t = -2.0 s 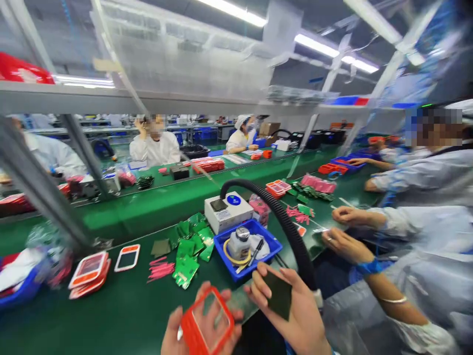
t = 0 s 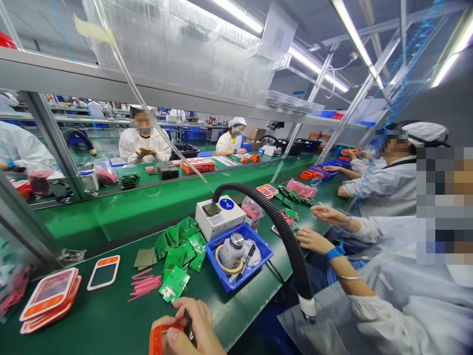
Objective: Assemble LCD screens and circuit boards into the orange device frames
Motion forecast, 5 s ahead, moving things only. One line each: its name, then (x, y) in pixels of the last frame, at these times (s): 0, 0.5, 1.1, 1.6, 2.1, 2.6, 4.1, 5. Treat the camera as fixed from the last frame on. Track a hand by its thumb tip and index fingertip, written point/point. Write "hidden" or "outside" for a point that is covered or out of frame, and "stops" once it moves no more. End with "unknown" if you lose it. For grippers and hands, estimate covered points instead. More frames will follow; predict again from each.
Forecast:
orange and white device frame: hidden hidden (162, 348) outside (175, 353) (175, 353) outside outside
LCD screen with white backing: hidden hidden (205, 315) (179, 346) (177, 354) outside outside outside
right hand: (168, 343)/(171, 315) outside/(189, 291) (204, 317)/(216, 270) (168, 347)/(194, 282) (166, 346)/(189, 283) (167, 352)/(184, 295) (151, 279)/(149, 280) (152, 273)/(148, 281)

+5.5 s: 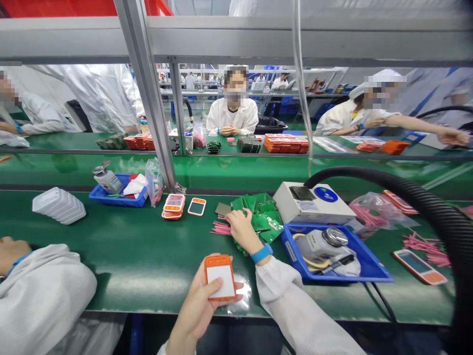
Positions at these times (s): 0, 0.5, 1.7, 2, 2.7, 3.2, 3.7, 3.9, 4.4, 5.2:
orange and white device frame: (220, 277) (224, 276) (223, 273) (226, 283) (239, 310) (238, 311) (237, 311) (235, 310) stops
LCD screen with white backing: (220, 281) (224, 280) (224, 276) (226, 286) (239, 315) (238, 316) (236, 316) (234, 314) stops
pink connector strip: hidden hidden (223, 216) (244, 252) (235, 290) (233, 292) (231, 292) hidden hidden hidden
left hand: (225, 275)/(222, 259) (229, 275)/(222, 257) (235, 272)/(215, 248) (234, 278)/(218, 252) (244, 317)/(235, 273) (243, 320)/(234, 274) (246, 315)/(242, 275) (239, 304)/(232, 272) (236, 301)/(231, 275) (235, 296)/(231, 273)
right hand: (231, 220)/(225, 221) (223, 222)/(225, 219) (225, 216)/(222, 221) (248, 253)/(245, 261) (261, 289)/(248, 300) (257, 291)/(246, 305) (255, 292)/(244, 309) (251, 295)/(239, 302) (256, 294)/(250, 305) (263, 308)/(249, 311)

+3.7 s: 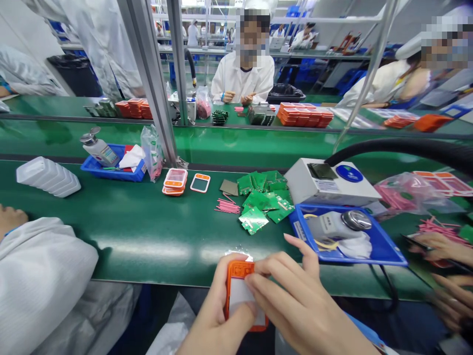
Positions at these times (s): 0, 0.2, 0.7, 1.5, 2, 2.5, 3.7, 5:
orange and white device frame: (245, 295) (242, 293) (241, 293) (242, 289) (236, 279) (228, 259) (231, 266) (243, 292)
LCD screen with white backing: (244, 300) (241, 297) (241, 298) (242, 295) (238, 286) (228, 264) (230, 264) hidden
green circuit board: (253, 219) (253, 219) (253, 219) (253, 219) (253, 219) (253, 219) (250, 271) (249, 296)
left hand: (255, 300)/(250, 257) (248, 289)/(239, 253) (245, 286)/(237, 257) (243, 281)/(237, 254) (230, 259)/(235, 254) (222, 241)/(225, 236) (238, 273)/(237, 241) (235, 297)/(249, 258)
right hand: (268, 280)/(253, 295) (264, 283)/(248, 288) (270, 283)/(263, 295) (279, 300)/(260, 298) (259, 291)/(249, 290) (248, 263)/(235, 260) (263, 246)/(250, 243) (254, 322)/(249, 283)

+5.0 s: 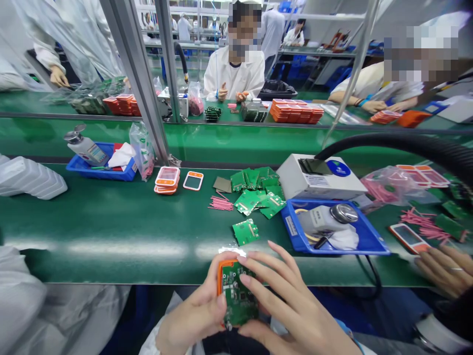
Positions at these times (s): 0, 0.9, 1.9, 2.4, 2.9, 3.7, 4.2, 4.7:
orange and white device frame: (234, 290) (233, 278) (230, 272) (233, 278) (231, 284) (232, 284) (231, 277) (242, 265)
green circuit board: (239, 294) (234, 278) (231, 273) (234, 279) (232, 286) (233, 285) (232, 278) (246, 264)
left hand: (225, 296)/(240, 255) (226, 257)/(237, 250) (231, 256)/(236, 248) (224, 270)/(235, 246) (223, 263)/(228, 264) (224, 267)/(229, 263) (221, 257)/(229, 256) (223, 266)/(216, 234)
right hand: (245, 319)/(240, 281) (235, 304)/(233, 270) (230, 292)/(227, 265) (237, 297)/(232, 268) (235, 312)/(230, 279) (232, 310)/(227, 275) (232, 299)/(225, 266) (256, 295)/(243, 252)

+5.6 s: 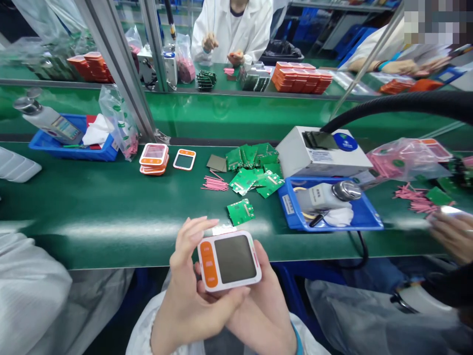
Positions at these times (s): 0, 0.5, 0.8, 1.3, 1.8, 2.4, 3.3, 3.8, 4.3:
orange and white device frame: (229, 261) (234, 258) (234, 258) (234, 260) (236, 261) (234, 225) (196, 97) (187, 94) (175, 91)
LCD screen with white backing: (235, 259) (241, 258) (241, 257) (243, 259) (245, 261) hidden hidden hidden hidden
green circuit board: hidden hidden hidden hidden hidden (242, 226) (196, 96) (187, 93) (175, 89)
left hand: (236, 281)/(206, 233) (232, 282)/(205, 230) (232, 284)/(207, 231) (237, 285)/(208, 233) (238, 288)/(207, 230) (209, 224)/(202, 204) unknown
right hand: (251, 238)/(202, 261) (257, 238)/(206, 253) (255, 238)/(202, 249) (258, 242)/(213, 248) (263, 241)/(221, 245) (239, 250)/(242, 212) (198, 105)/(199, 98) unknown

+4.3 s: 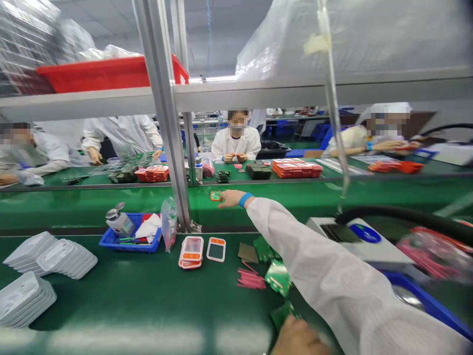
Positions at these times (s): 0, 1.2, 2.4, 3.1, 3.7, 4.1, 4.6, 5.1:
orange and white device frame: (217, 196) (201, 202) stops
green circuit board: (217, 195) (180, 207) stops
gray-green LCD screen: (248, 252) (248, 252) (249, 286) (249, 289) (250, 296) (250, 298) (249, 300) (245, 309)
clear protective film: hidden hidden hidden hidden hidden hidden (255, 294) (268, 302)
left hand: outside (234, 278)/(238, 282) (246, 290)/(259, 278) (249, 293)/(254, 283) (249, 301)/(251, 289) (247, 300)/(260, 291) (238, 297)/(262, 297) (227, 306)/(261, 295)
right hand: (217, 205)/(219, 202) (251, 262)/(243, 245) (255, 269)/(250, 271) (254, 275)/(249, 276) (253, 277)/(248, 277) (255, 277)/(254, 285) (268, 285)/(278, 297) (275, 285)/(292, 291)

